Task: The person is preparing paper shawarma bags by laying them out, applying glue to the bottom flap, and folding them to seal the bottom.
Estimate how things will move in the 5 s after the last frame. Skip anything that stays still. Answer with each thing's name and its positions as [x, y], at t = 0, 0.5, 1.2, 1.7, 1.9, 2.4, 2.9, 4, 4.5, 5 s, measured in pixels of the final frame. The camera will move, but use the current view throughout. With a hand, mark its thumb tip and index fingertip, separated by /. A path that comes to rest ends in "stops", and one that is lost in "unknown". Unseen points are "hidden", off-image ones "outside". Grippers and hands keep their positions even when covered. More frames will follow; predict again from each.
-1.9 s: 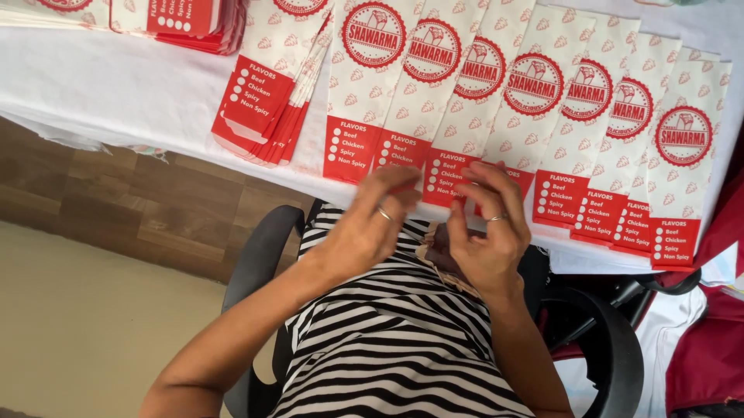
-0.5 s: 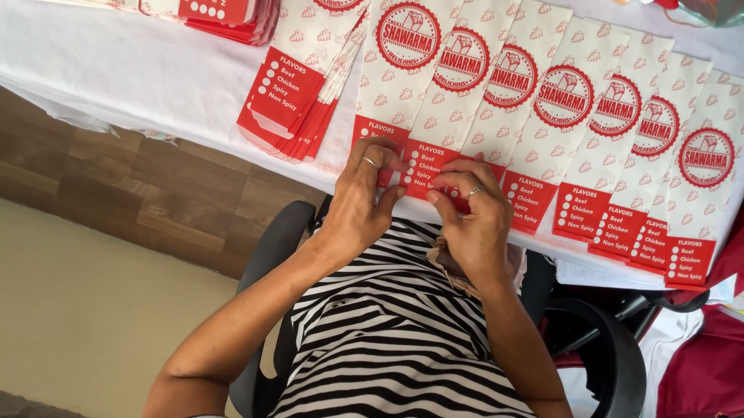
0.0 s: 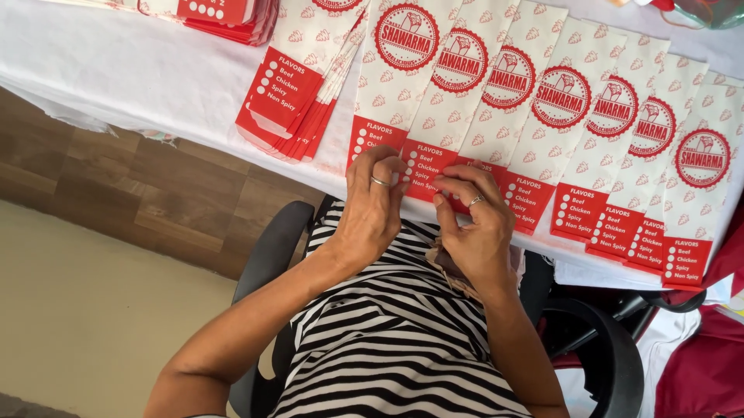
brown cloth pad with beige edges: [456, 269] [456, 269] [456, 269] [456, 269] [456, 269] [456, 269] [456, 269] [504, 270] [489, 265] [484, 264]
left hand: [405, 182]/[405, 170] [396, 187]/[408, 178] [345, 181]/[348, 178] [349, 171]/[344, 165] [348, 171]/[343, 159] [350, 166]/[344, 153] [342, 163]/[343, 155] [486, 289]/[490, 265] [467, 272]/[470, 259] [456, 264]/[460, 260]
right hand: [434, 192]/[433, 183] [437, 196]/[434, 181] [373, 190]/[378, 187] [376, 177]/[385, 182] [363, 174]/[376, 171] [378, 178]/[381, 174] [375, 179]/[380, 174] [490, 280]/[498, 265] [487, 284]/[496, 273] [500, 299]/[504, 287]

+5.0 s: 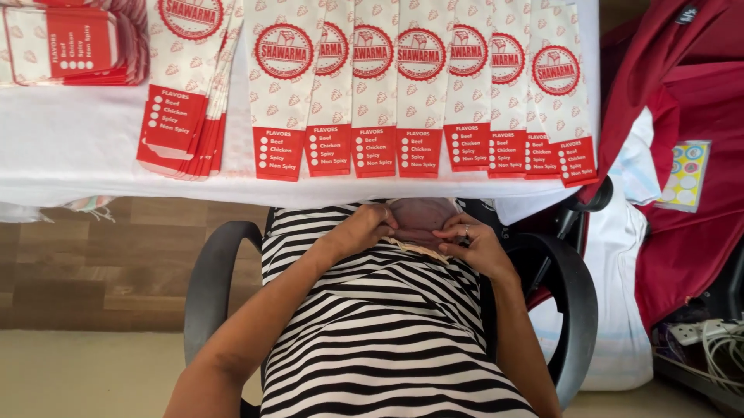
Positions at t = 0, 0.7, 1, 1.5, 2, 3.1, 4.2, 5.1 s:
bunch of red and white shawarma paper bags: [420, 88] [420, 88] [420, 88] [415, 92] [419, 88] [414, 89] [416, 87] [403, 82]
left hand: [396, 231]/[398, 227] [406, 244]/[385, 231] [498, 220]/[485, 202] [511, 162]/[515, 153] [481, 167]/[514, 150] [534, 173]/[529, 148] [555, 166]/[568, 150] [367, 69]/[314, 35]
right hand: [438, 247]/[438, 235] [447, 230]/[457, 239] [545, 194]/[548, 186] [522, 161]/[526, 149] [554, 158]/[560, 141] [594, 157]/[597, 144] [601, 149]/[596, 137] [470, 107]/[511, 91]

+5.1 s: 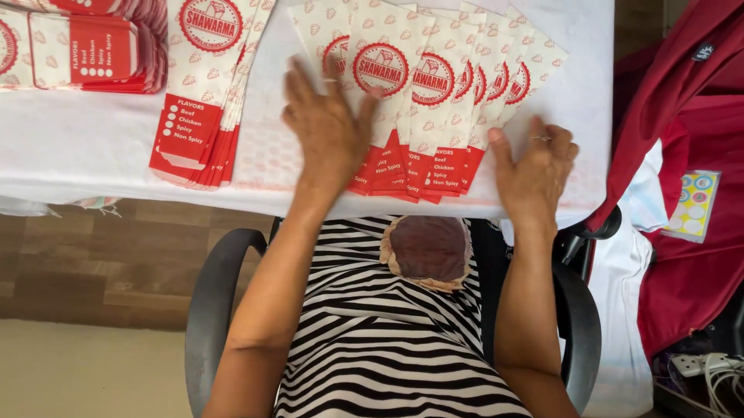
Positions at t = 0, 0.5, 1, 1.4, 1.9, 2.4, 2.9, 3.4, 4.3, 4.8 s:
bunch of red and white shawarma paper bags: [416, 102] [404, 111] [406, 94] [377, 87] [373, 85] [401, 126] [424, 118] [419, 115] [421, 122] [413, 121]
left hand: [383, 92]/[333, 55] [413, 85]/[372, 69] [375, 74]/[353, 65] [350, 70]/[346, 63] [363, 91]/[347, 86] [329, 111]/[291, 34] [365, 105]/[338, 43] [373, 106]/[343, 42] [371, 116]/[343, 54] [373, 114]/[346, 55]
right hand: [485, 134]/[526, 121] [403, 129]/[451, 68] [406, 90]/[416, 56] [447, 90]/[434, 85] [439, 185]/[461, 78] [482, 157]/[489, 127] [530, 161]/[543, 147] [519, 148]/[542, 139] [524, 142]/[537, 130] [510, 153]/[516, 144]

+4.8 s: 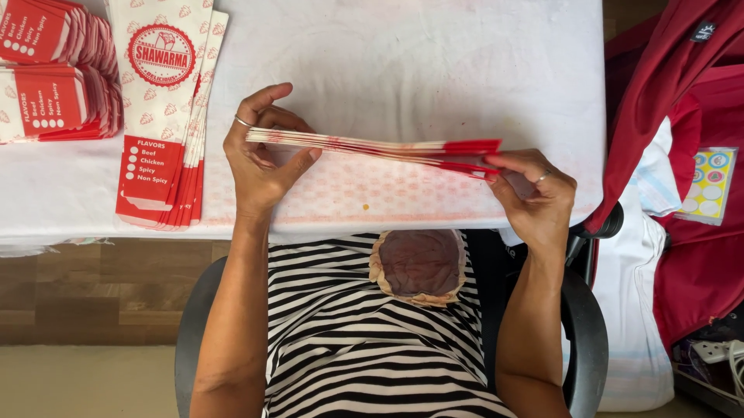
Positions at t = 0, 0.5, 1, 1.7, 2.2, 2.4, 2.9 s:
right hand: [484, 170]/[488, 161] [471, 182]/[489, 160] [490, 162]/[502, 153] [494, 151]/[501, 143] [503, 158]/[498, 143] [498, 156]/[498, 153] [499, 170]/[511, 128]

